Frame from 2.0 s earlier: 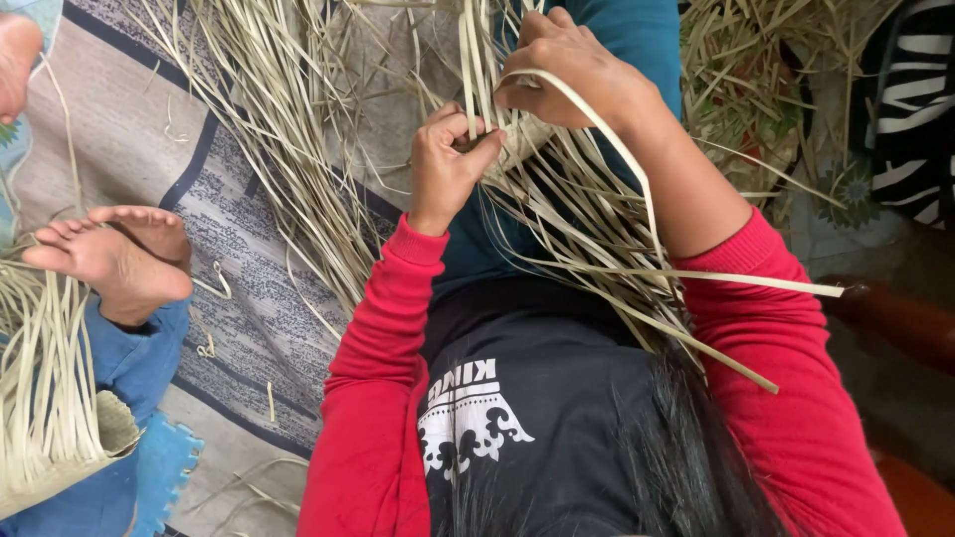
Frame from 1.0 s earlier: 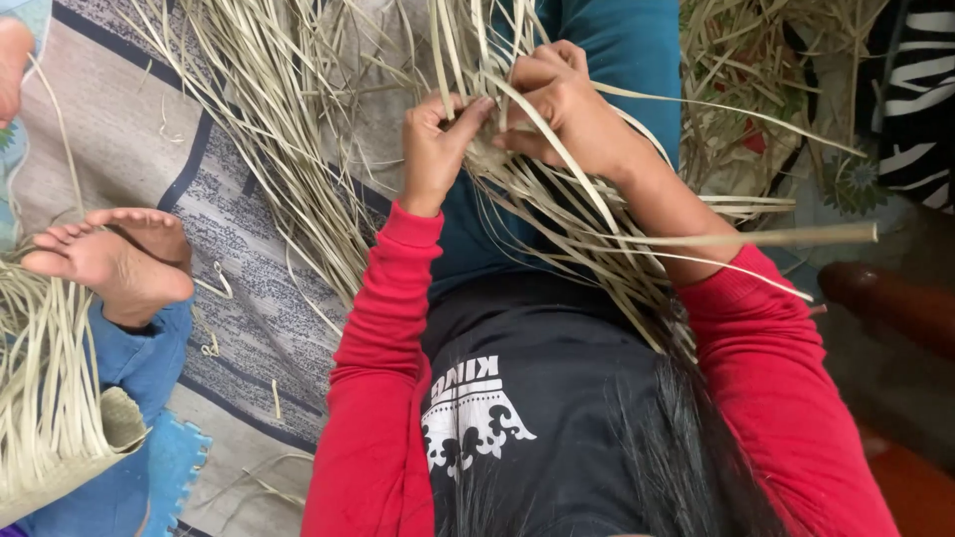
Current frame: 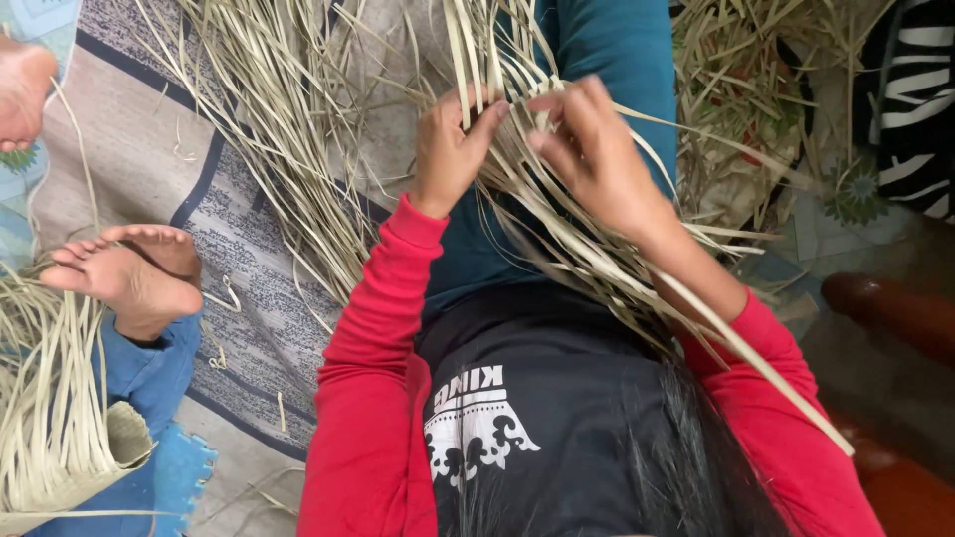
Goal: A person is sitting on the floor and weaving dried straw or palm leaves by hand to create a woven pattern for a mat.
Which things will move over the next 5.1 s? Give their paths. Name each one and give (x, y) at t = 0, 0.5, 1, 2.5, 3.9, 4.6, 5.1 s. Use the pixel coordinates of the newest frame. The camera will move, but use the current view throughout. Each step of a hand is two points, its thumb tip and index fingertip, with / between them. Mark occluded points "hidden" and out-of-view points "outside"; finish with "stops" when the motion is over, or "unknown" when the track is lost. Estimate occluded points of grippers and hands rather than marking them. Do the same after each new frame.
partly woven palm leaf mat: (512, 131) (515, 130) (485, 147) (533, 134) (565, 175) (536, 191) (543, 192)
left hand: (506, 108)/(505, 95) (508, 138)/(494, 118) (477, 103)/(474, 112) (493, 147)/(488, 139) (601, 159)/(587, 105) (620, 38)/outside outside
right hand: (528, 136)/(531, 105) (495, 95)/(500, 95) (476, 148)/(499, 140) (497, 203)/(510, 186) (561, 227)/(612, 133) (594, 252)/(607, 179) (594, 245)/(606, 181)

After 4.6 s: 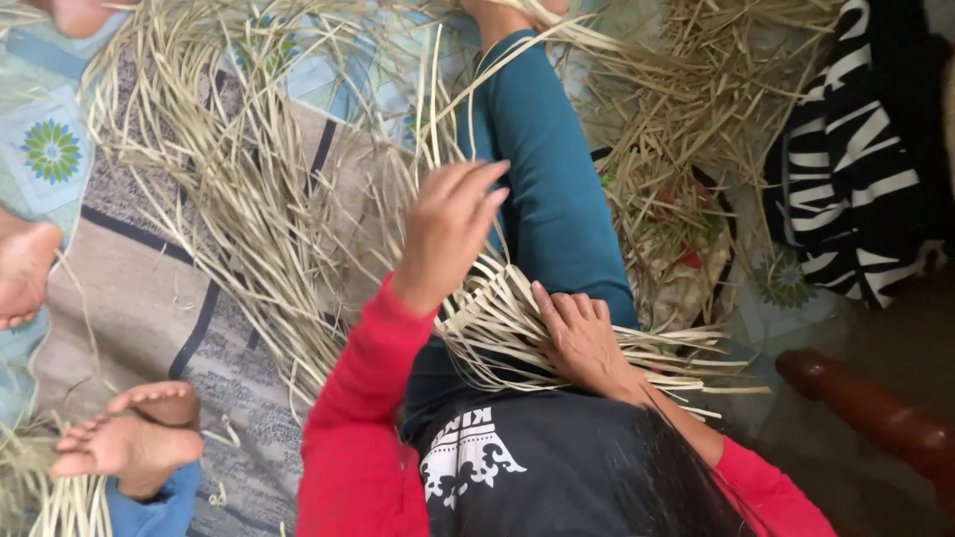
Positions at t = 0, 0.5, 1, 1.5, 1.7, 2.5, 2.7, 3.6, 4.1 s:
partly woven palm leaf mat: (485, 303) (488, 302) (457, 280) stops
single palm leaf strip: hidden (424, 52) (471, 167) (473, 283) (470, 297) (475, 260) (493, 186) (443, 237) (488, 225)
left hand: (505, 194)/(506, 166) (364, 75)/(380, 80) (435, 208)/(430, 228) (442, 301)/(441, 295) (440, 308)/(445, 309) (318, 259)/(333, 290) (249, 234)/(255, 235) (374, 274)/(379, 281) (429, 304)/(430, 310)
right hand: (544, 346)/(536, 285) (540, 339)/(533, 286) (510, 298)/(500, 245) (485, 287)/(473, 276) (483, 287)/(480, 280) (601, 252)/(594, 264) (751, 165)/(770, 156) (499, 211)/(499, 212) (617, 174)/(603, 143)

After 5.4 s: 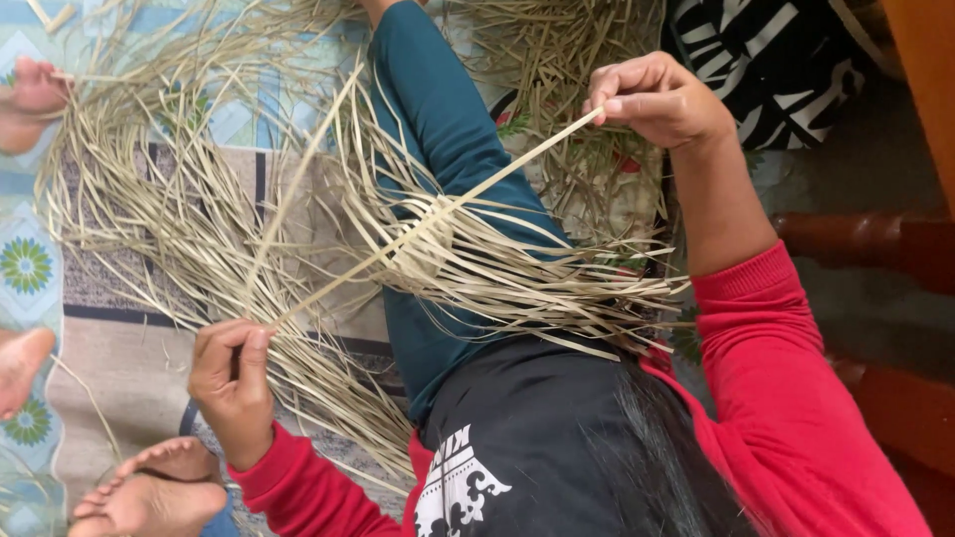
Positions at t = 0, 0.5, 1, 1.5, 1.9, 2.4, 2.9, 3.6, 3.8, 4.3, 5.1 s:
partly woven palm leaf mat: (425, 242) (414, 238) (407, 244) (402, 260) (407, 266) (410, 271) (412, 273) (412, 260) stops
single palm leaf strip: (436, 218) (421, 213) (397, 227) (387, 248) (394, 253) (399, 258) (394, 259) (406, 245) (405, 244) (408, 237) hidden
left hand: (266, 330)/(267, 330) (408, 222)/(404, 225) (385, 236)/(386, 239) (375, 271)/(365, 263) (375, 270)/(372, 272) (388, 279)/(381, 281) (402, 277)/(399, 291) (391, 273)/(391, 272) (391, 268)/(393, 273) (397, 268)/(392, 277) (411, 263)/(405, 279)
right hand: (610, 110)/(599, 113) (426, 213)/(397, 186) (404, 219)/(404, 217) (403, 232)/(400, 225) (411, 238)/(415, 232) (417, 248)/(411, 242) (395, 264)/(411, 263) (405, 297)/(420, 297) (400, 297)/(416, 296) (418, 277)/(428, 268) (398, 246)/(416, 239)

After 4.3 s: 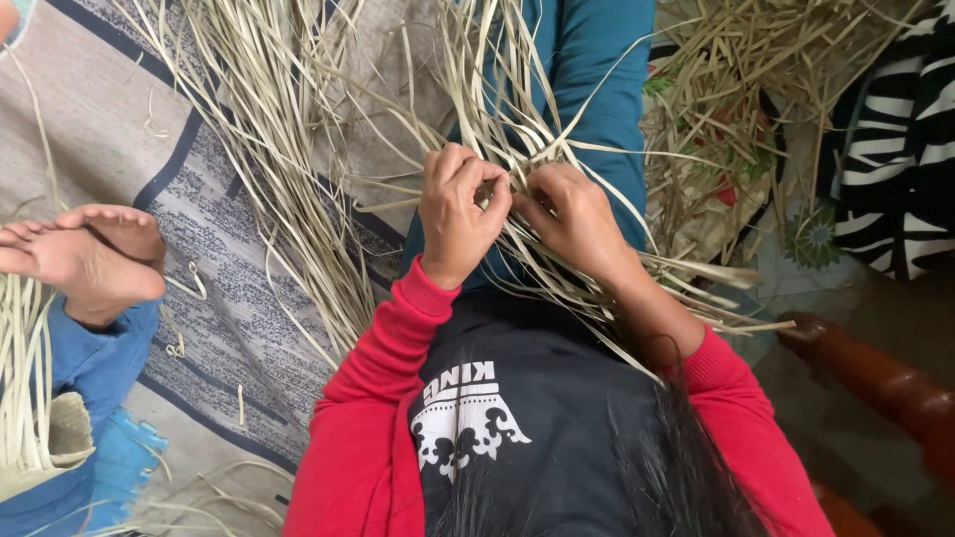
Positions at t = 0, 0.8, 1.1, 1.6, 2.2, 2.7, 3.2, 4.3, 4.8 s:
left hand: (505, 179)/(499, 186) (528, 182)/(515, 196) (511, 174)/(493, 197) (509, 159)/(498, 169) (527, 159)/(507, 174) (521, 164)/(514, 173) (528, 168)/(513, 173) (509, 148)/(496, 156) (513, 148)/(494, 145)
right hand: (516, 200)/(533, 197) (517, 156)/(537, 159) (528, 159)/(533, 162) (527, 213)/(531, 206) (525, 188)/(533, 180) (547, 197)/(537, 191) (540, 139)/(536, 125) (537, 207)/(540, 191) (527, 185)/(536, 177)

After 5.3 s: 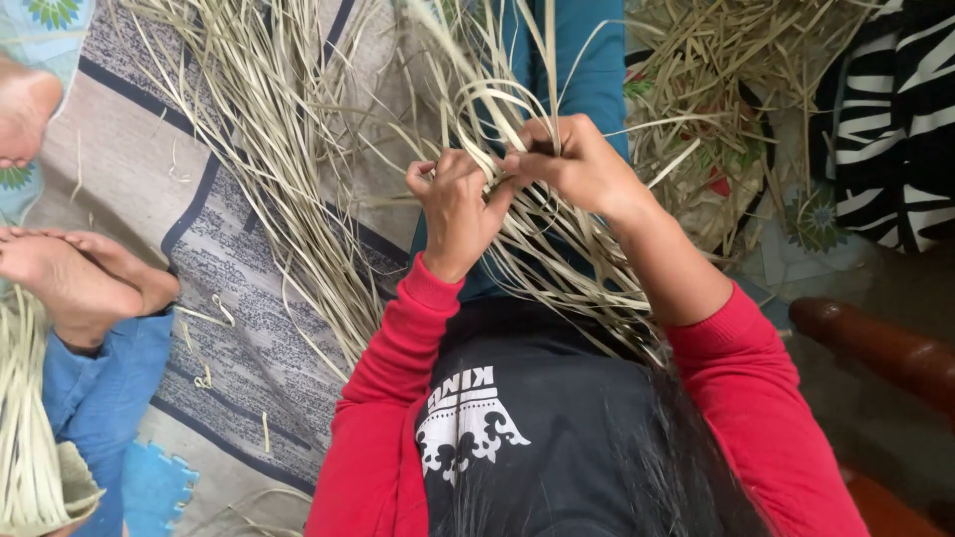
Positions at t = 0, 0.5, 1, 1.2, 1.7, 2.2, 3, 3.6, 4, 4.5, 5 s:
partly woven palm leaf mat: (515, 191) (517, 192) (503, 195) (504, 200) (529, 181) (535, 201) (538, 213) (534, 204) (545, 180) (528, 189) (518, 207)
left hand: (517, 176)/(499, 187) (515, 179)/(501, 192) (495, 159)/(501, 171) (502, 166)/(497, 175) (516, 164)/(512, 161) (515, 180)/(506, 189) (535, 188)/(525, 189) (533, 190)/(519, 204) (540, 174)/(531, 188) (525, 164)/(518, 156) (524, 163)/(510, 174)
right hand: (514, 164)/(515, 175) (514, 152)/(537, 154) (513, 198)/(510, 185) (509, 215)/(508, 197) (563, 164)/(570, 159) (600, 124)/(606, 100) (542, 193)/(542, 205) (526, 160)/(536, 123) (528, 142)/(537, 139) (525, 173)/(547, 158) (514, 229)/(537, 217)

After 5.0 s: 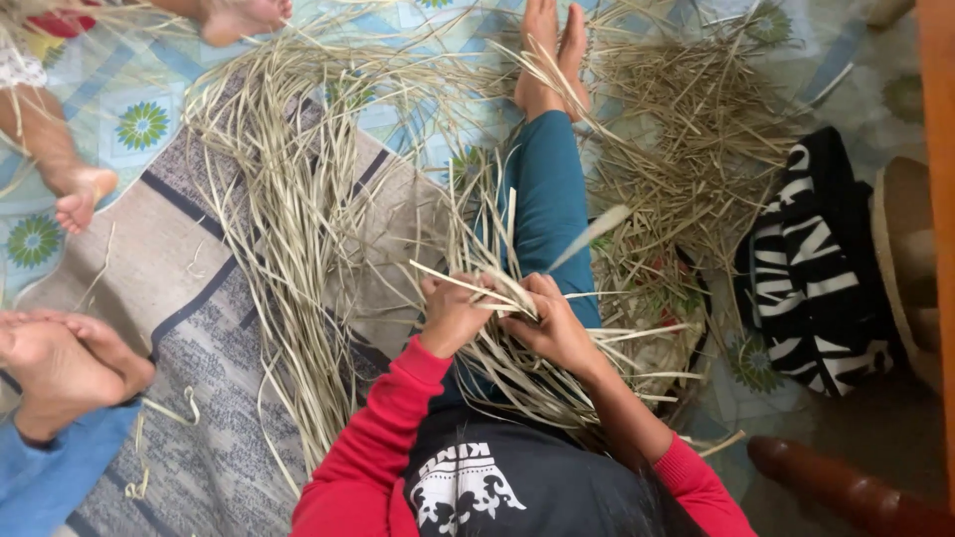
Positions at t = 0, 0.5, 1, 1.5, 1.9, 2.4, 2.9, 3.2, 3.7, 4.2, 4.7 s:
left hand: (506, 287)/(493, 296) (503, 292)/(493, 292) (508, 301)/(499, 305) (506, 306)/(501, 297) (504, 313)/(491, 309) (496, 300)/(478, 324) (495, 294)/(482, 320) (517, 306)/(500, 310) (513, 308)/(497, 322) (513, 301)/(505, 294) (516, 308)/(493, 322)
right hand: (498, 326)/(516, 320) (504, 319)/(519, 304) (516, 314)/(515, 313) (525, 280)/(523, 273) (510, 286)/(508, 273) (514, 322)/(519, 320) (528, 313)/(531, 310) (513, 324)/(511, 320) (523, 321)/(522, 324) (527, 308)/(542, 312) (519, 319)/(534, 332)

